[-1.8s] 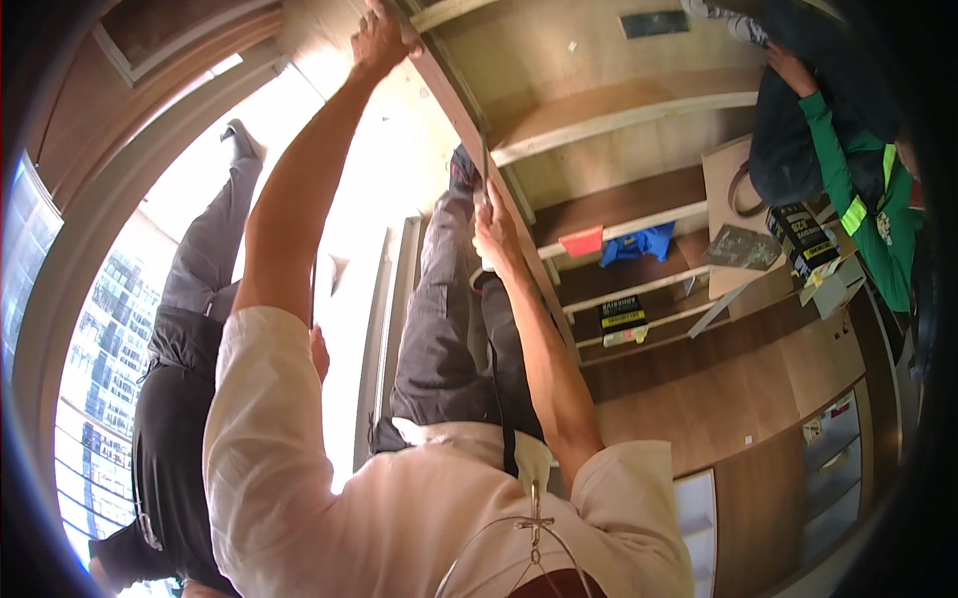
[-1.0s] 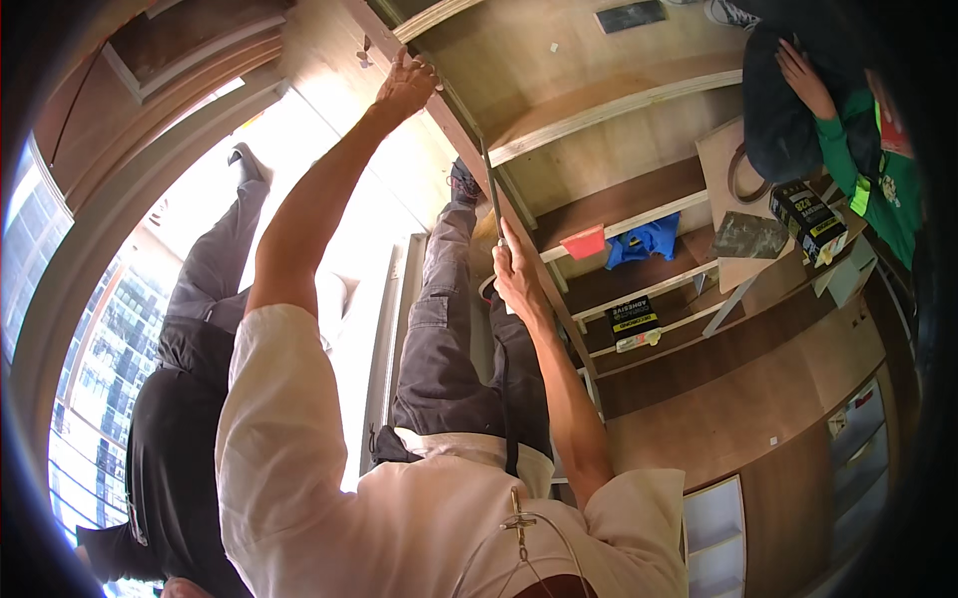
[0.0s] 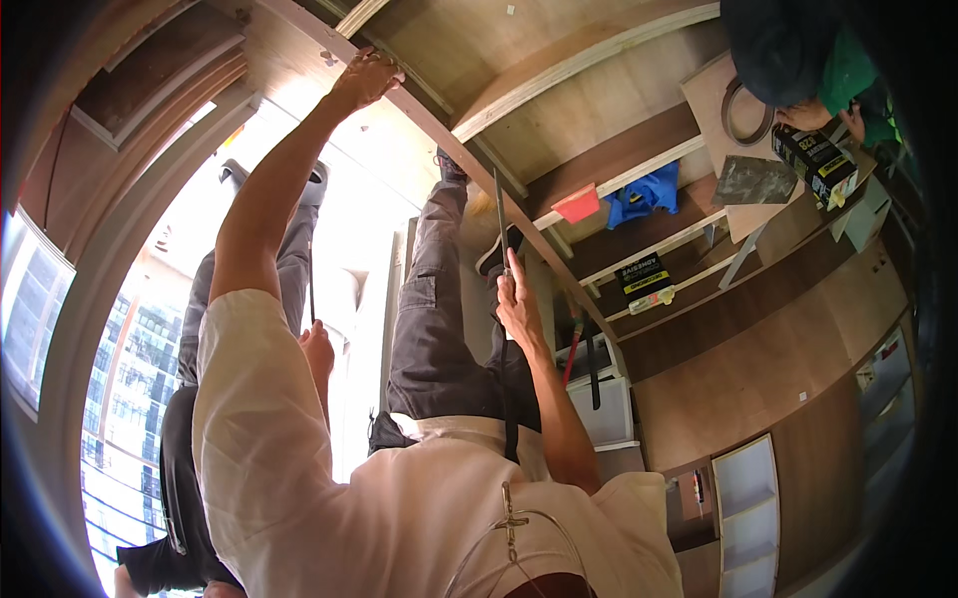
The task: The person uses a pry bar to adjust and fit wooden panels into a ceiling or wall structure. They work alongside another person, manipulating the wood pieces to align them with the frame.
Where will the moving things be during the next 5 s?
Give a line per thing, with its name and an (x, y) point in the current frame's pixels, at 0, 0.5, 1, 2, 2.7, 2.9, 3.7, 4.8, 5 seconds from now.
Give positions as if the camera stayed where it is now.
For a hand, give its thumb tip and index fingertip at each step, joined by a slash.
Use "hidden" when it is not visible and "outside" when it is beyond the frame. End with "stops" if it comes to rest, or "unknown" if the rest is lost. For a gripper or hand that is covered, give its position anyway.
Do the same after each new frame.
long metal file with pale handle: (501, 229) (501, 232) (510, 238) (488, 197) (395, 117) (402, 116) (424, 122) (458, 148) (470, 152)
left hand: (396, 80)/(397, 71) (392, 81)/(398, 67) (354, 102)/(349, 108) (366, 145)/(369, 131) (357, 77)/(383, 74) (362, 82)/(386, 75) (381, 92)/(396, 86) (384, 102)/(403, 95) (375, 93)/(389, 91)
right hand: (502, 279)/(509, 255) (495, 283)/(506, 256) (505, 288)/(516, 260) (490, 240)/(497, 210) (399, 156)/(409, 130) (408, 152)/(416, 128) (433, 163)/(437, 139) (459, 187)/(468, 162) (470, 204)/(478, 176)

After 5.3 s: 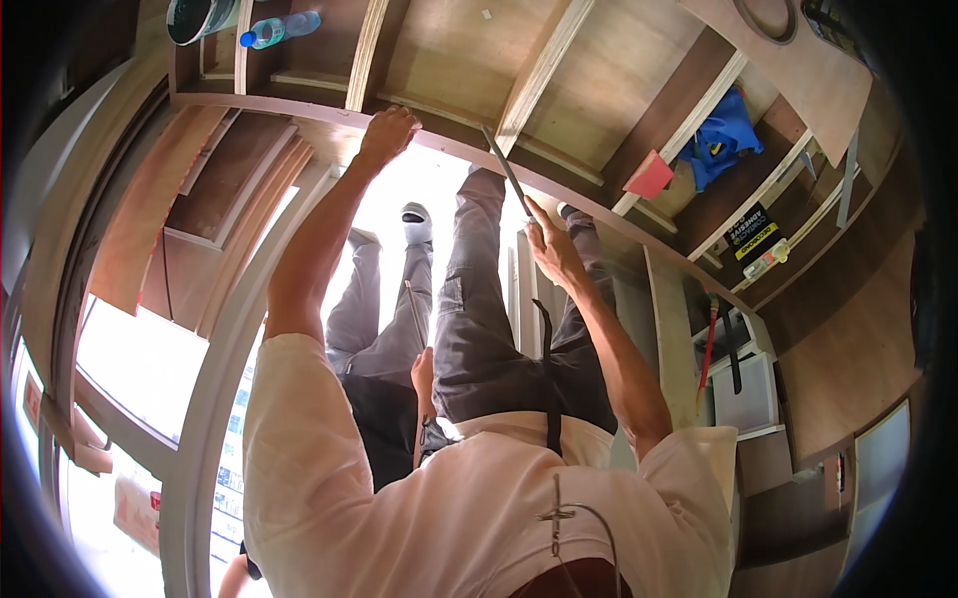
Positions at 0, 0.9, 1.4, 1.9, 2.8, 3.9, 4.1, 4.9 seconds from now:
long metal file with pale handle: (512, 181) (512, 198) (515, 202) (530, 215) (509, 214) (483, 201) (481, 204) (578, 268)
left hand: (413, 129)/(417, 122) (433, 121)/(431, 119) (440, 146)/(432, 152) (385, 122)/(385, 128) (334, 110)/(332, 101) (309, 108)/(313, 93) (318, 101)/(322, 94) (374, 227)/(372, 227)
right hand: (530, 229)/(532, 197) (526, 247)/(531, 213) (532, 253)/(535, 222) (543, 265)/(546, 236) (521, 265)/(525, 234) (498, 249)/(502, 218) (495, 252)/(498, 220) (581, 311)/(586, 284)

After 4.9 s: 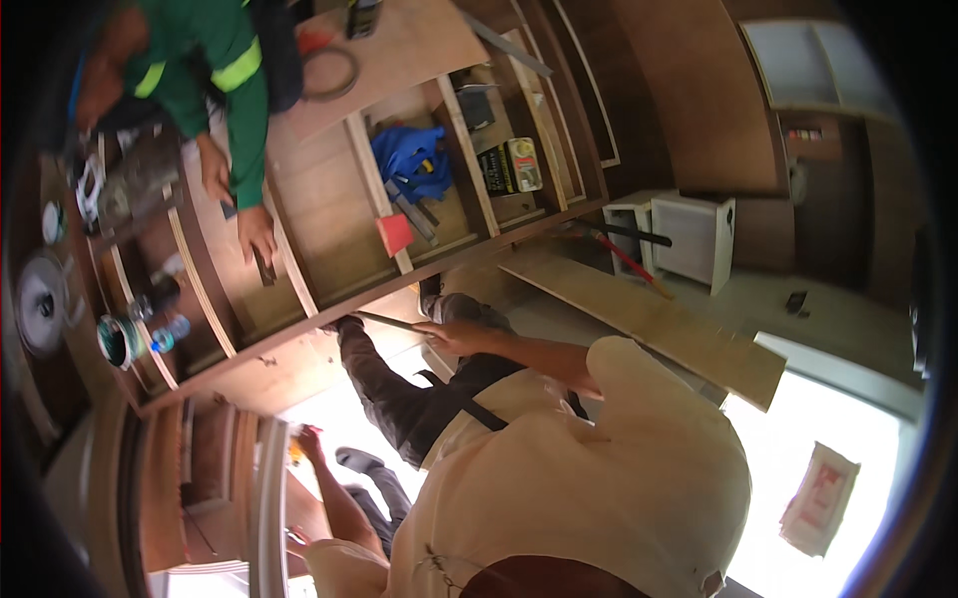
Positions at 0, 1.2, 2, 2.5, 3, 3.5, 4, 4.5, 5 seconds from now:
long metal file with pale handle: (395, 323) (595, 273) (597, 158) (640, 174) (637, 153) (656, 153) (704, 158) (733, 181) (713, 161)
left hand: (309, 427)/(310, 429) (317, 360)/(320, 363) (580, 216)/(567, 218) (617, 218)/(609, 220) (620, 201)/(611, 204) (645, 194)/(635, 195) (688, 189)/(678, 188) (719, 181)/(714, 181) (702, 150)/(698, 156)
right hand: (429, 343)/(414, 326) (571, 296)/(588, 289) (602, 218)/(597, 206) (636, 221)/(629, 208) (639, 200)/(631, 192) (663, 194)/(656, 186) (701, 193)/(697, 189) (720, 201)/(721, 202) (707, 181)/(706, 182)

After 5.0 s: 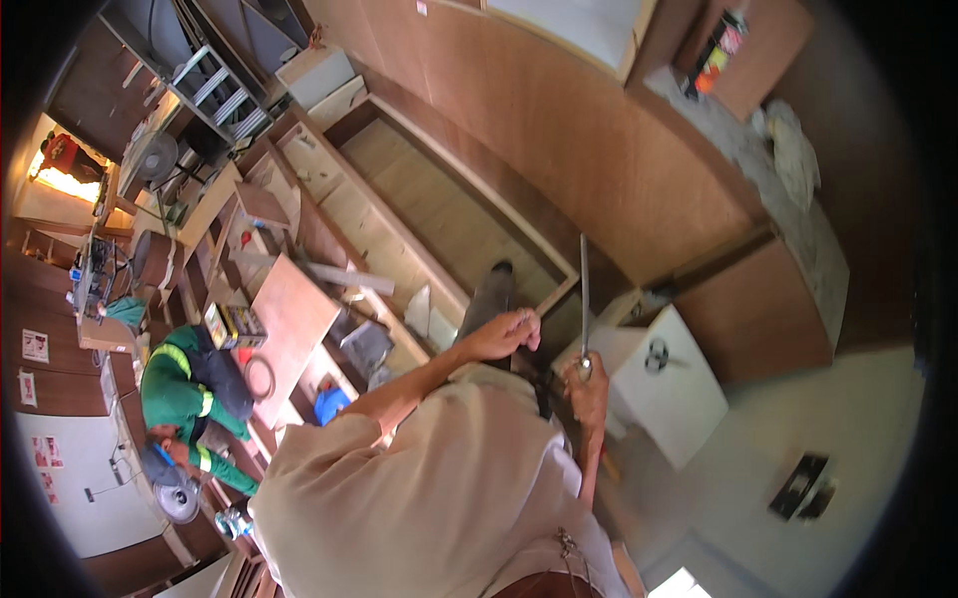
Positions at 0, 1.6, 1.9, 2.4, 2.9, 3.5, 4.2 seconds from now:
long metal file with pale handle: (584, 306) (382, 169) (362, 208) (361, 219) hidden hidden hidden
brown laminate strip: hidden (352, 318) (352, 318) (355, 314) (354, 304) (325, 241) (397, 313)
left hand: (532, 322)/(532, 334) (404, 232)/(410, 239) (381, 260)/(389, 266) (358, 310)/(353, 317) (359, 315)/(356, 316) (331, 252)/(329, 253) (382, 329)/(384, 331)
right hand: (566, 363)/(573, 359) (402, 175)/(406, 177) (365, 213)/(371, 212) (365, 227)/(370, 228) (367, 230)/(358, 232) (295, 249)/(298, 270) (373, 284)/(357, 304)

